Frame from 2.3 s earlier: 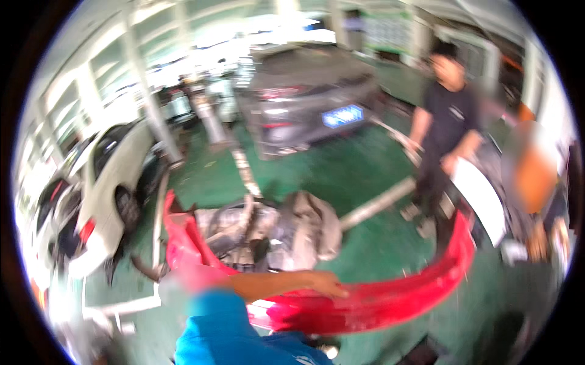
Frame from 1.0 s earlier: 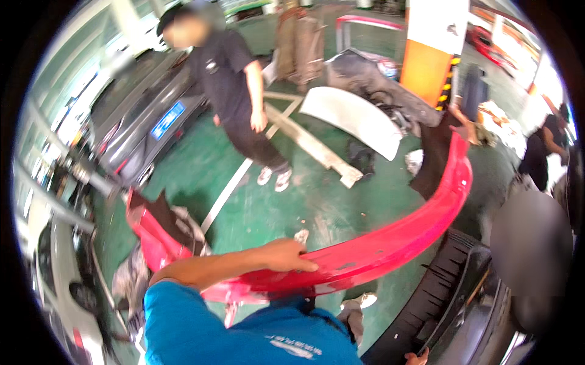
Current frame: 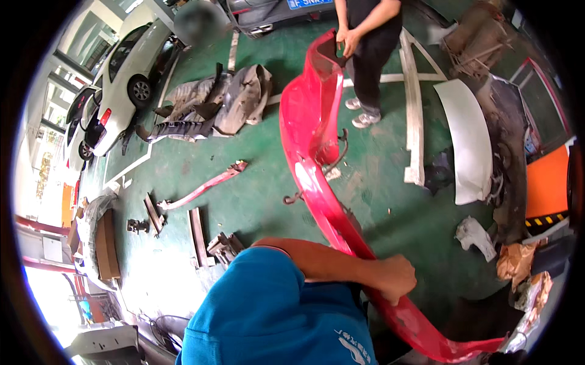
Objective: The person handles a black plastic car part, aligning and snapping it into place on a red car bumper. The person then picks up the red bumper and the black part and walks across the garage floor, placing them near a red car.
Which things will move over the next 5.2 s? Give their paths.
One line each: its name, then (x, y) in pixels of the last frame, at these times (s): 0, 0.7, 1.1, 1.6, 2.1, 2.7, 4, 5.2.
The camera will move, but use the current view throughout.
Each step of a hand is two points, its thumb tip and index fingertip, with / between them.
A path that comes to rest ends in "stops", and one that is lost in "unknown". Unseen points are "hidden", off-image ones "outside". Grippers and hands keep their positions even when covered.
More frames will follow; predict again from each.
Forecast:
scuffed red car bumper: (352, 245) (455, 337) (502, 327) (532, 296) (545, 291) hidden hidden hidden
long black plastic trim panel: hidden (387, 358) (438, 358) (505, 346) hidden hidden hidden hidden
left hand: (391, 303)/(392, 289) (454, 321)/(454, 305) (524, 295)/(522, 280) (554, 266)/(550, 258) unknown
right hand: outside outside outside (486, 352)/(490, 358) unknown

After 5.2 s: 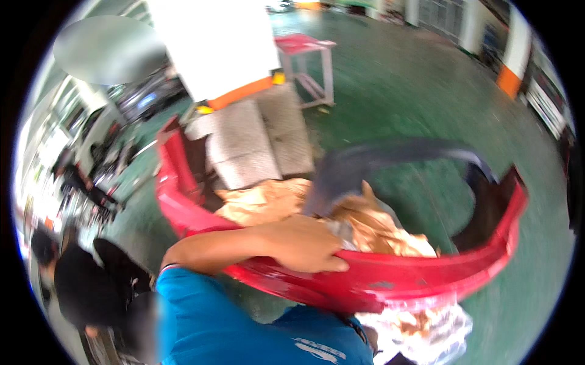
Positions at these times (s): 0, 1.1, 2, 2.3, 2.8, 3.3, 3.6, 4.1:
scuffed red car bumper: (338, 278) (508, 310) (552, 282) hidden hidden hidden hidden hidden
long black plastic trim panel: hidden outside (514, 355) hidden hidden hidden hidden hidden
left hand: (340, 268)/(319, 251) (517, 305)/(511, 294) (559, 266)/(557, 256) unknown

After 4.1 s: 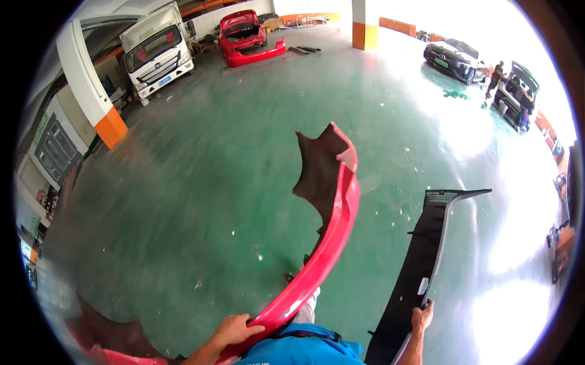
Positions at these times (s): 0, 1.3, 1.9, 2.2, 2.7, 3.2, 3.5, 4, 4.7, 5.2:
scuffed red car bumper: (274, 315) (282, 113) (273, 93) (270, 78) (268, 69) (263, 62) (263, 55) (261, 57) (265, 65) (262, 68)
long black plastic trim panel: (411, 285) (353, 104) (325, 86) (321, 74) (309, 60) (300, 60) (299, 55) (295, 47) (288, 49) (283, 51)
left hand: (262, 327)/(247, 323) (280, 103)/(271, 109) (269, 82)/(263, 88) (268, 69)/(262, 73) (268, 59)/(264, 63) (262, 55)/(258, 59) (263, 49)/(258, 51) (261, 50)/(258, 52) (262, 60)/(260, 61) (259, 64)/(257, 64)
right hand: (418, 310)/(426, 300) (361, 110)/(366, 108) (329, 88)/(334, 90) (325, 75)/(329, 75) (310, 61)/(315, 62) (300, 60)/(304, 60) (300, 55)/(303, 55) (291, 47)/(296, 47) (280, 39)/(284, 40) (280, 40)/(283, 42)

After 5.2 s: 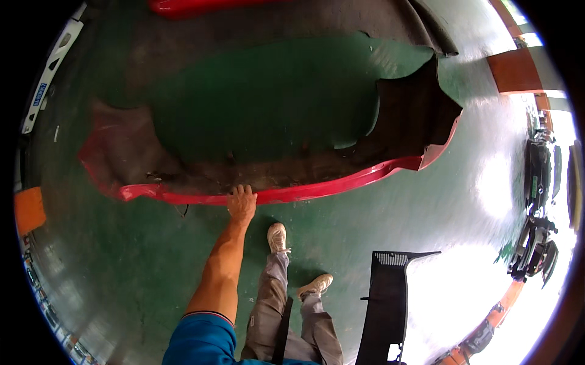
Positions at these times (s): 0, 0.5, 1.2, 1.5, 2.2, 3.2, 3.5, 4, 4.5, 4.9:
scuffed red car bumper: (270, 185) (311, 79) stops
long black plastic trim panel: (384, 324) (389, 320) (424, 252) (446, 241) (488, 209) (522, 120) (522, 95) (508, 40) outside outside
left hand: (256, 197)/(248, 189) (265, 254)/(258, 251) (363, 260)/(354, 258) (373, 242)/(363, 246) (492, 142)/(485, 141) (487, 70)/(483, 71) (488, 50)/(485, 51) (487, 40)/(484, 42) outside outside
right hand: outside/(397, 363) (394, 357)/(402, 347) (411, 298)/(409, 295) (434, 278)/(432, 275) (483, 225)/(482, 221) (529, 140)/(528, 136) (530, 110)/(529, 107) (517, 54)/(515, 49) (498, 8)/(495, 3) outside

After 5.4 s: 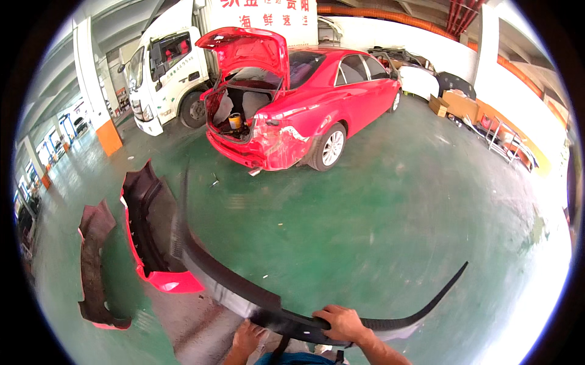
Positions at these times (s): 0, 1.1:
long black plastic trim panel: (283, 324) (228, 185)
left hand: (244, 321)/(256, 320) (212, 191)/(220, 195)
right hand: (325, 328)/(314, 314) (258, 180)/(261, 176)

